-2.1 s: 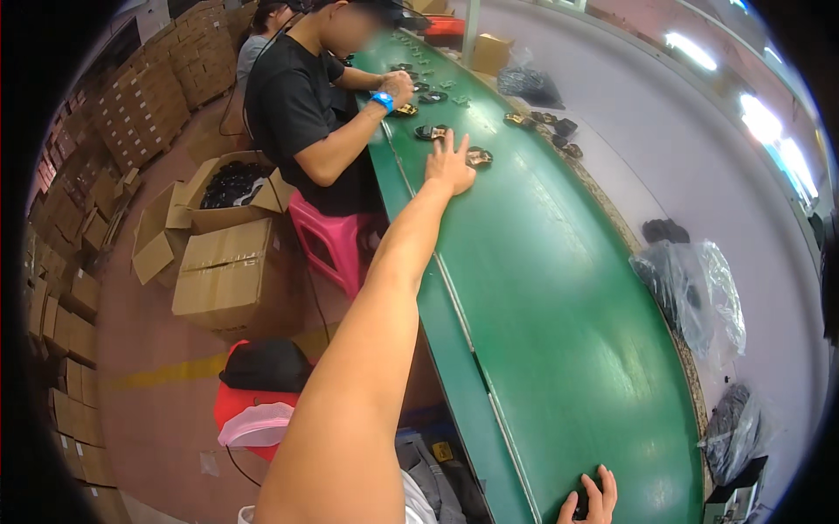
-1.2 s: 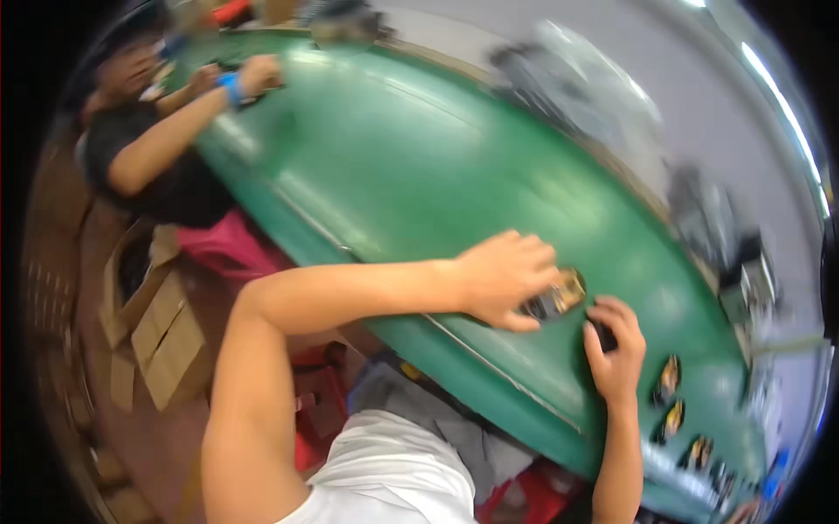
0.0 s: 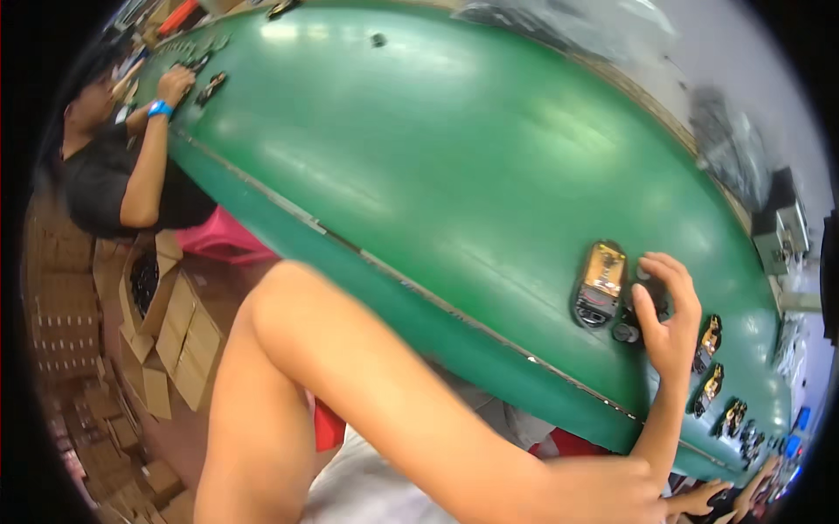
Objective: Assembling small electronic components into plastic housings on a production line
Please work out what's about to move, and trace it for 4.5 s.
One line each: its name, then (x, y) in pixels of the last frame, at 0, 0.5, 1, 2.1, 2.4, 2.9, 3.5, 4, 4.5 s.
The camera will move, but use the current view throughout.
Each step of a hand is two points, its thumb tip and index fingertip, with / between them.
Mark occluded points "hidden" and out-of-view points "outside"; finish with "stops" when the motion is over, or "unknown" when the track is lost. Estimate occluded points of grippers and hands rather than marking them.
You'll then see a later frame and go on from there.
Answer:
small black plastic piece: (379, 39) (379, 39) hidden (403, 41) hidden hidden hidden hidden hidden
left hand: outside outside/(589, 523) (450, 74)/(470, 33) (395, 38)/(410, 42) outside (446, 29)/(455, 29) (450, 32)/(461, 33) (456, 34)/(468, 35) (460, 34)/(472, 36)
right hand: (642, 293)/(649, 267) (647, 277)/(651, 257) (652, 285)/(655, 268) (657, 283)/(658, 270) (653, 290)/(656, 276) (662, 284)/(664, 270) (664, 290)/(666, 275) (667, 298)/(671, 280) (667, 297)/(673, 279)

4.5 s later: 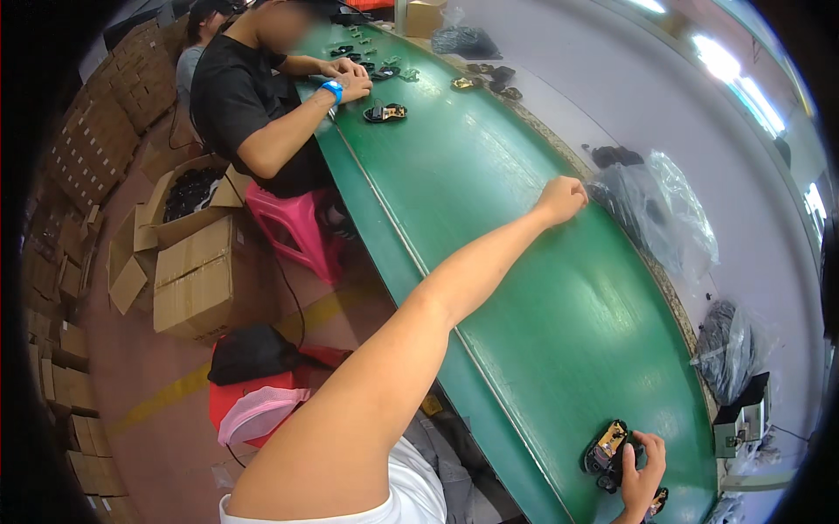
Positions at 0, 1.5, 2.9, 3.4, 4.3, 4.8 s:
black mouse base with circuit board: (604, 447) (600, 415) (581, 438) (570, 445) (586, 446) (590, 449)
black scroll wheel: hidden hidden hidden (602, 438) (579, 433) (580, 435)
left hand: (576, 198)/(582, 203) (555, 434)/(607, 392) (584, 429)/(595, 417) (574, 434)/(581, 425) (565, 432)/(580, 423) (564, 432)/(579, 423)
right hand: (630, 450)/(638, 438) (621, 456)/(630, 448) (606, 448)/(611, 438) (594, 446)/(603, 434) (577, 443)/(591, 433) (577, 444)/(592, 434)

